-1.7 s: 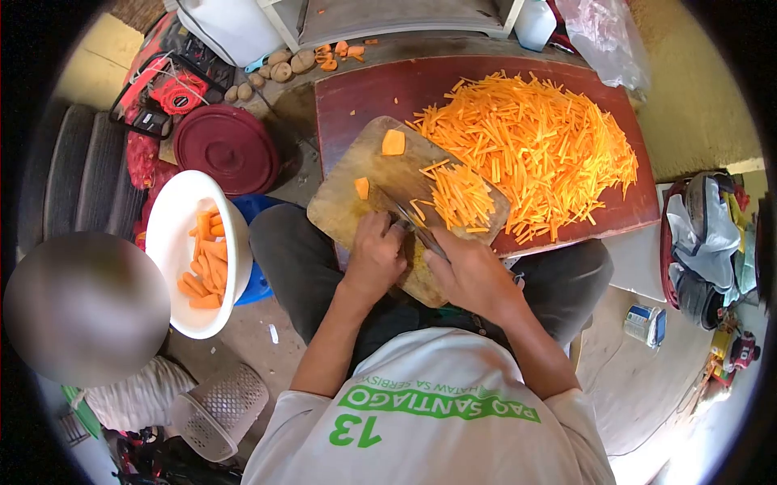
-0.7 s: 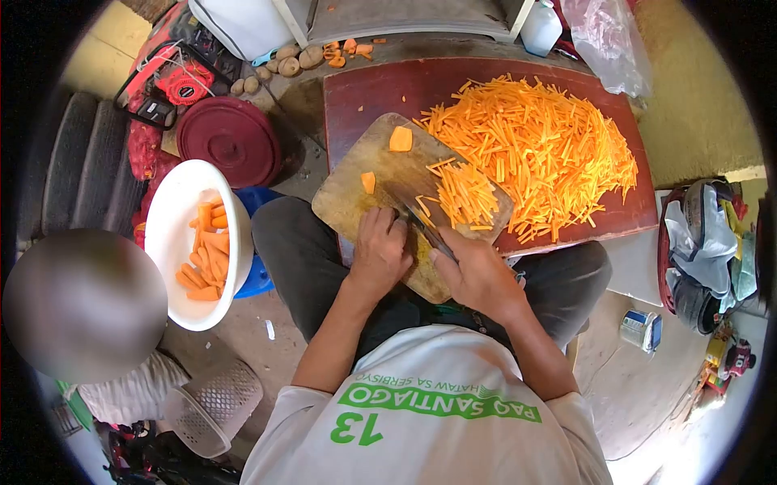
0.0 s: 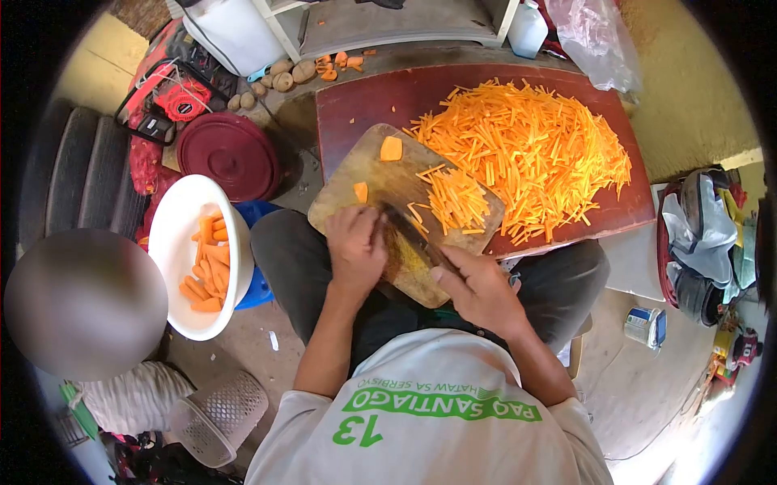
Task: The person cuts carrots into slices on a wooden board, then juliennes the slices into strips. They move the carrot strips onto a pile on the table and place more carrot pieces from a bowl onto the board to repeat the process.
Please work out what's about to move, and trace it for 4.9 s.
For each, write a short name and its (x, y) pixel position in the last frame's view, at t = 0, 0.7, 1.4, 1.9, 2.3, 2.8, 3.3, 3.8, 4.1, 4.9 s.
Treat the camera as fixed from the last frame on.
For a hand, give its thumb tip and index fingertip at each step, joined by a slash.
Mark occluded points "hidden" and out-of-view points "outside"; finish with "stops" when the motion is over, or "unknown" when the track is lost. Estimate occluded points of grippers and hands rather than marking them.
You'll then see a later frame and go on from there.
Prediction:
cleaver knife with wooden handle: (413, 236) (432, 228) (430, 249) (432, 253) (434, 267) (424, 251) (414, 239) (418, 250) (422, 247) (461, 245)
small carrot slice: (361, 192) (398, 232) (401, 230) (404, 232) (404, 231) (402, 230) (402, 230) (399, 230) (399, 230) hidden
left hand: (385, 223)/(381, 213) (397, 245)/(402, 217) (397, 256)/(400, 236) (401, 254)/(402, 241) (402, 268)/(406, 243) (394, 266)/(404, 241) (392, 262)/(400, 237) (394, 260)/(399, 239) (395, 259)/(400, 237) (395, 164)/(407, 139)
right hand: (439, 271)/(437, 254) (448, 263)/(448, 248) (446, 286)/(447, 270) (445, 287)/(445, 268) (453, 311)/(456, 287) (437, 282)/(443, 265) (433, 272)/(434, 255) (431, 279)/(440, 268) (436, 276)/(442, 264) (478, 277)/(475, 255)

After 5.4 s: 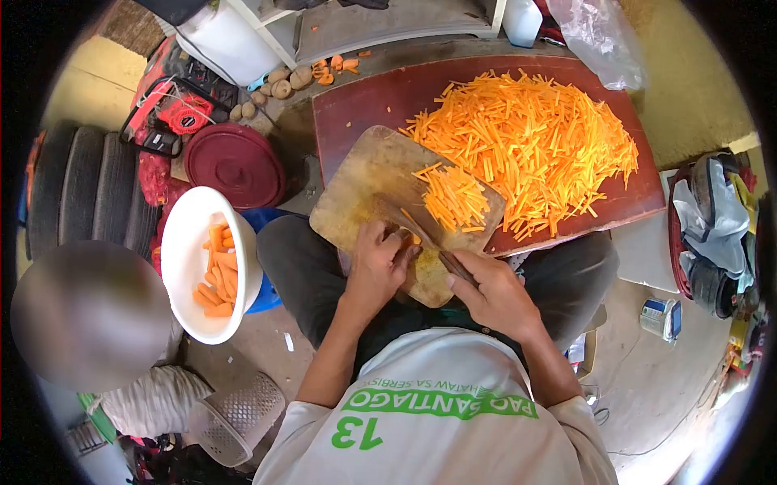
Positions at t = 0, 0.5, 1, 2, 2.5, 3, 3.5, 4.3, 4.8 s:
cleaver knife with wooden handle: (432, 244) (416, 245) (414, 248) (413, 260) (409, 255) (403, 253) (426, 242) (467, 210) (465, 229)
left hand: (412, 250)/(407, 235) (402, 267)/(410, 242) (402, 264)/(412, 245) (400, 269)/(404, 251) (399, 268)/(400, 253) (398, 268)/(397, 252) (397, 265)/(398, 247) (394, 247)/(397, 237) (413, 177)/(440, 165)
right hand: (450, 282)/(451, 258) (435, 284)/(443, 265) (427, 282)/(435, 264) (423, 286)/(428, 265) (420, 283)/(426, 269) (422, 288)/(428, 271) (444, 281)/(445, 263) (494, 241)/(488, 239) (481, 286)/(491, 250)

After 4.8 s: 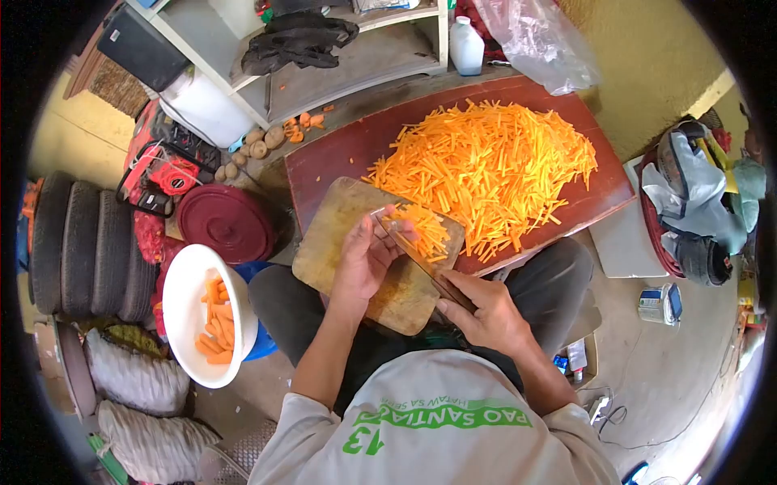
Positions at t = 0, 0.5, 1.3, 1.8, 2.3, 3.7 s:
cleaver knife with wooden handle: (419, 258) (416, 229) (417, 238) (443, 199) (334, 159) (332, 178)
small bunch of carrot strips: (421, 230) (408, 241) (412, 250) (415, 230) (410, 226) hidden
left hand: (367, 220)/(392, 206) (386, 214)/(394, 202) (395, 222)/(397, 213) (415, 235)/(407, 234) (410, 254)/(421, 224) (382, 225)/(386, 205)
right hand: (440, 307)/(444, 273) (447, 245)/(436, 235) (456, 243)/(438, 249) (469, 222)/(463, 208) (351, 174)/(340, 155) (409, 247)/(399, 233)

